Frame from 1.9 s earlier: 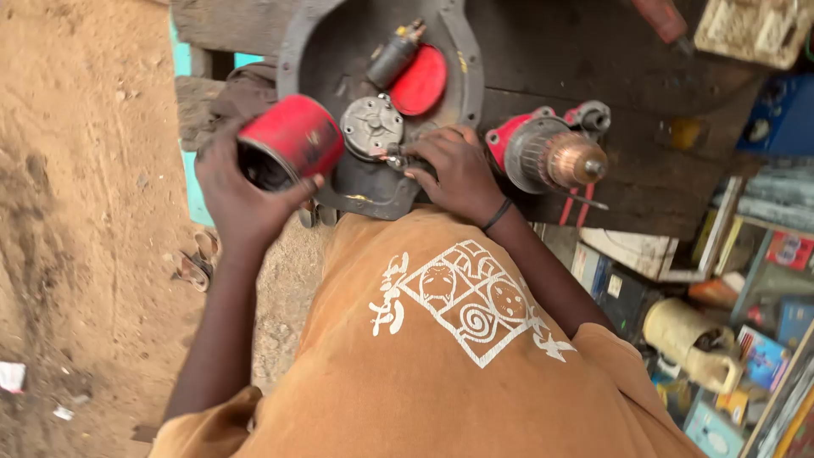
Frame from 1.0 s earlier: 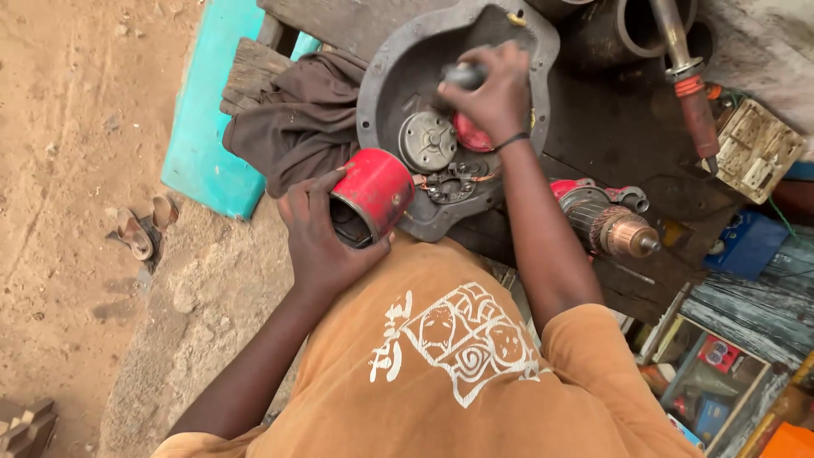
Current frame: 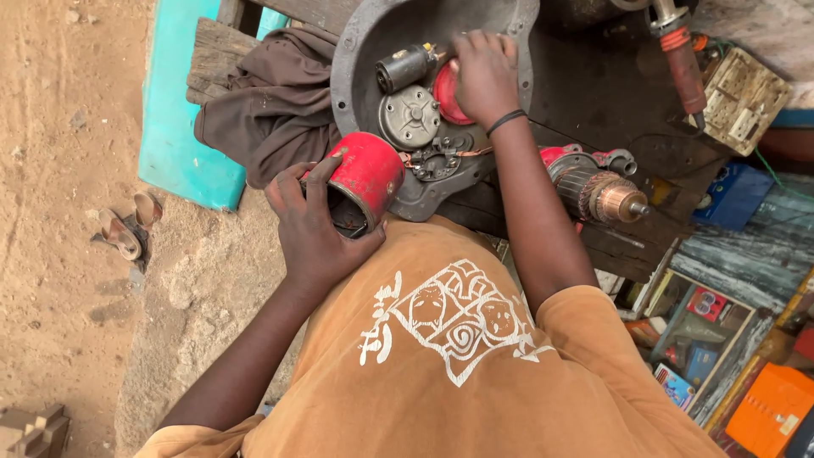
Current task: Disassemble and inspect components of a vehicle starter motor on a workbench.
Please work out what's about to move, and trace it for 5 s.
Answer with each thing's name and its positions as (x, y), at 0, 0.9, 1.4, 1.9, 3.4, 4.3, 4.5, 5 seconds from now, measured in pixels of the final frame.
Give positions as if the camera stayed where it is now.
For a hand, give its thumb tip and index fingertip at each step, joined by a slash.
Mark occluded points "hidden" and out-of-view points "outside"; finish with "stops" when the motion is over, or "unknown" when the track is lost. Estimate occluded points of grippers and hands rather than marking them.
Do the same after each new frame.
red cylindrical motor housing: (362, 182) (359, 181) (364, 178) (372, 179) (379, 186) (450, 161) (458, 161) (438, 127)
short metal bolt: hidden hidden hidden hidden hidden (590, 308) (653, 344) (699, 304)
left hand: (378, 225)/(333, 158) (377, 221)/(333, 152) (382, 224)/(353, 150) (381, 227)/(358, 149) (388, 222)/(358, 154) (446, 186)/(429, 134) (450, 181)/(436, 130) (443, 149)/(400, 89)
right hand: (448, 68)/(451, 43) outside/(554, 5) unknown

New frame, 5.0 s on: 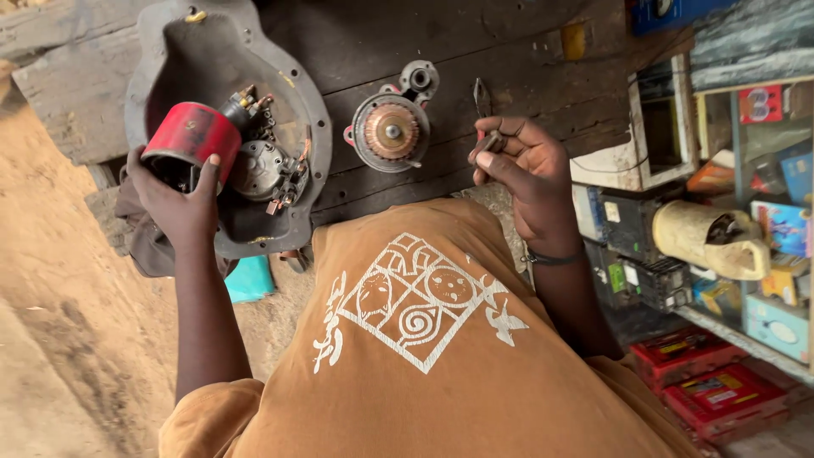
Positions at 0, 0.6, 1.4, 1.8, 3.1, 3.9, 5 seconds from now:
red cylindrical motor housing: (192, 149) (216, 111) stops
copper armature with red drive housing: (390, 129) (390, 129) (363, 130) (340, 135) (323, 145) (331, 125) (349, 117)
short metal bolt: (491, 141) (473, 146) (474, 149) (474, 139) hidden hidden hidden
left hand: (216, 160)/(138, 145) (361, 93)/(354, 47) (420, 81)/(417, 57) (377, 62)/(376, 56) unknown
right hand: (483, 159)/(481, 129) (482, 151)/(477, 139) (479, 157)/(474, 152) (483, 149)/(476, 139) (418, 181)/(417, 175) (402, 127)/(408, 117) (403, 115)/(405, 108)

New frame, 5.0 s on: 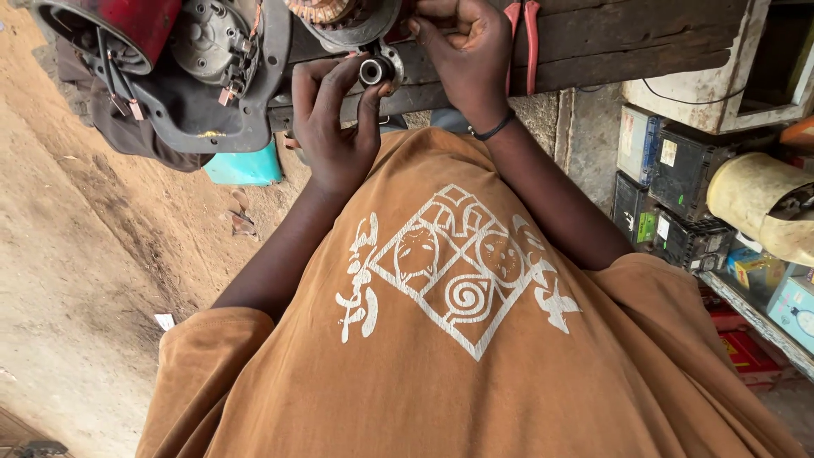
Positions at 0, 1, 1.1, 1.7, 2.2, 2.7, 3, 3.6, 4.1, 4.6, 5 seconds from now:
copper armature with red drive housing: (346, 18) (339, 2) outside stops
right hand: (415, 20)/(418, 8) (401, 23)/(407, 17) (401, 21)/(406, 16) (402, 18)/(407, 13) (403, 16)/(406, 25) (399, 18)/(405, 26) (400, 20)/(405, 28) (398, 15)/(400, 21) (395, 20)/(399, 26) (396, 25)/(399, 34) (396, 29)/(401, 35)

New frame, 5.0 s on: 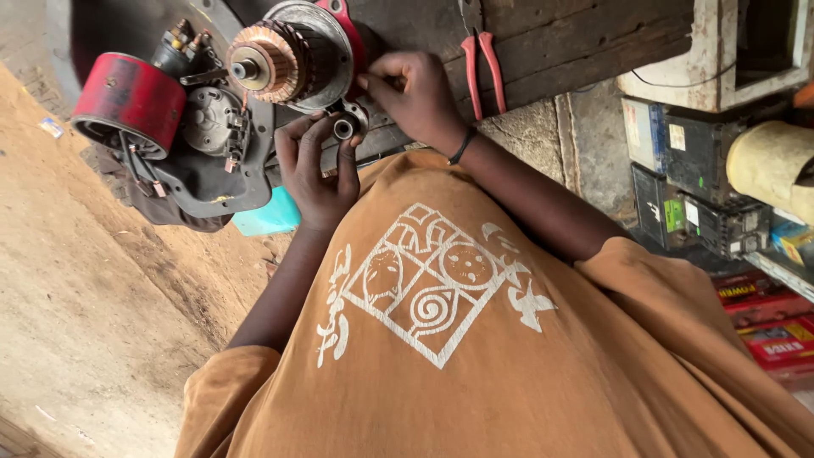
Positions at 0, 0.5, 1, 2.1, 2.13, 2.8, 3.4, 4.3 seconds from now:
left hand: (346, 136)/(330, 116) (348, 139)/(330, 118) (352, 141)/(331, 122) (339, 138)/(319, 119) (339, 138)/(319, 120) (342, 143)/(322, 125) (338, 142)/(320, 123) (307, 134)/(307, 123)

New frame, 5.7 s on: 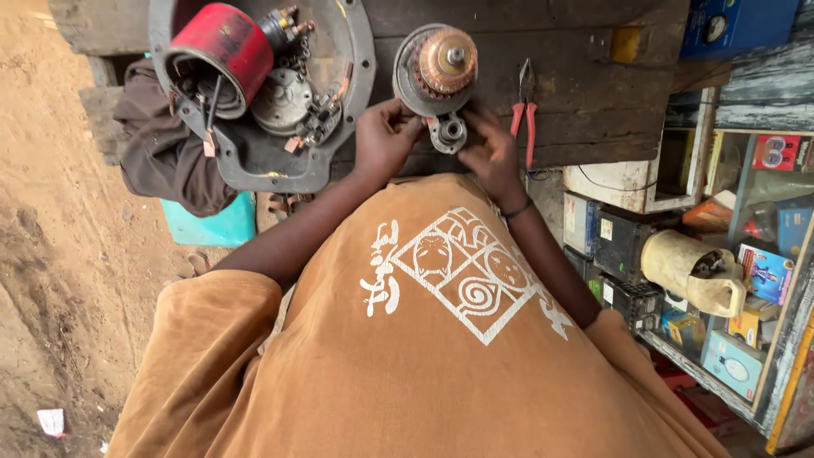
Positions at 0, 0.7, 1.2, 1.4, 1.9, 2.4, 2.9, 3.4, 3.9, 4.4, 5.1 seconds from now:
red cylindrical motor housing: (219, 60) (219, 60) (219, 60) (219, 60) (219, 60) (219, 60) (188, 69) (180, 70) (187, 66) (229, 68) (248, 142)
copper armature with red drive housing: (436, 74) (446, 80) (443, 78) (432, 80) (430, 94) (430, 94) (430, 94) (430, 94) (430, 94) (430, 94) (409, 89)
short metal bolt: hidden hidden hidden hidden hidden hidden hidden hidden (282, 71) (395, 179) hidden
left hand: (423, 118)/(426, 115) (426, 122)/(430, 122) (430, 125)/(437, 125) (435, 126)/(442, 124) (363, 140)/(360, 134) (266, 117)/(163, 58) (246, 111)/(176, 60) (238, 103)/(159, 42) (249, 100)/(169, 30) (253, 91)/(185, 15) (394, 150)/(390, 45)
right hand: (461, 150)/(461, 113) (437, 147)/(454, 115) (444, 151)/(456, 113) (456, 146)/(466, 104) (455, 149)/(473, 118) (322, 129)/(308, 126) (305, 70)/(291, 60) (292, 70)/(293, 60) (287, 76)/(290, 68) (406, 173)/(394, 166) (496, 134)/(485, 131)

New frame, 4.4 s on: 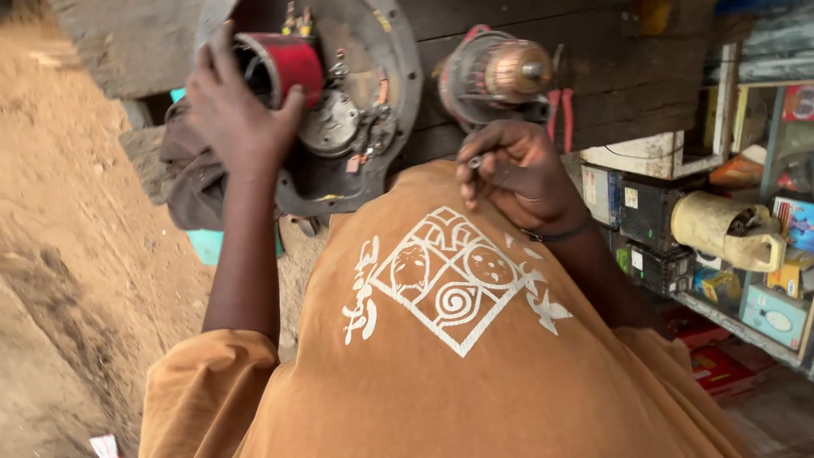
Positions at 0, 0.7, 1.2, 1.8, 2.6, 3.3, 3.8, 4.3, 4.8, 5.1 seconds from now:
red cylindrical motor housing: (280, 71) (326, 145) stops
copper armature with red drive housing: (496, 80) (447, 65) (450, 81) (444, 99) (387, 104) (391, 129) (403, 115) (411, 114) (424, 111) (427, 111)
left hand: (294, 93)/(221, 20) (462, 134)/(461, 18) (479, 144)/(469, 40) (491, 162)/(432, 85) (452, 172)/(457, 68) (462, 188)/(448, 84) (461, 181)/(453, 80) (454, 172)/(446, 80) (456, 169)/(456, 78) (461, 171)/(460, 80)
right hand: (488, 158)/(473, 151) (551, 100)/(539, 99) (554, 90)/(537, 87) (554, 16)/(538, 25) (472, 103)/(470, 99) (464, 111)/(466, 105) (465, 110)/(463, 101) (471, 110)/(471, 101) stops

